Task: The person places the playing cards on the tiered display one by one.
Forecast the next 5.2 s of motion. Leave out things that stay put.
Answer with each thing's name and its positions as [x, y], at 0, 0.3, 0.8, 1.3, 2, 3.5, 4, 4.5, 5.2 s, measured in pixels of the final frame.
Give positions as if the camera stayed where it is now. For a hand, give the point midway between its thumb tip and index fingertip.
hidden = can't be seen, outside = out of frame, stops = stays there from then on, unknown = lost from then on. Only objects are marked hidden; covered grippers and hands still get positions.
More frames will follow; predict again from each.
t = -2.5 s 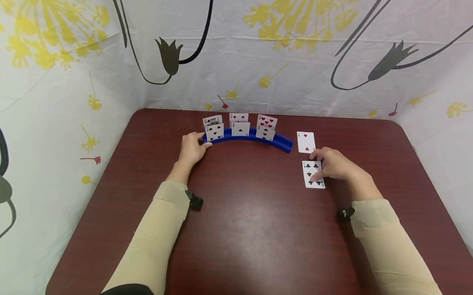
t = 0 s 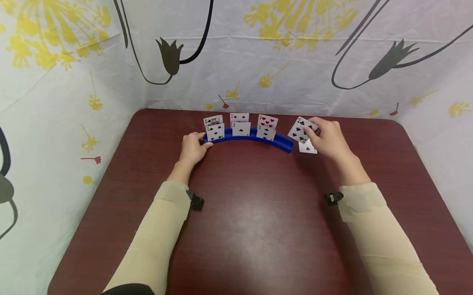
six of clubs playing card: [302, 129] [299, 130] [292, 132] stops
right hand: [310, 126] [305, 126] [296, 126] [294, 127] [314, 120] [310, 138] [309, 139] [316, 137] [321, 138]

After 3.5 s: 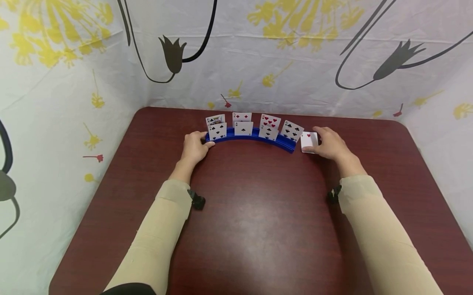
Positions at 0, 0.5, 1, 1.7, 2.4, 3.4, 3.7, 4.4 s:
two of hearts playing card: [310, 142] [310, 142] [313, 142] [315, 145] [314, 144] [301, 144] [298, 142] [293, 139]
right hand: [313, 138] [311, 139] [319, 137] [324, 138] [322, 139] [310, 140] [307, 138] [300, 134]

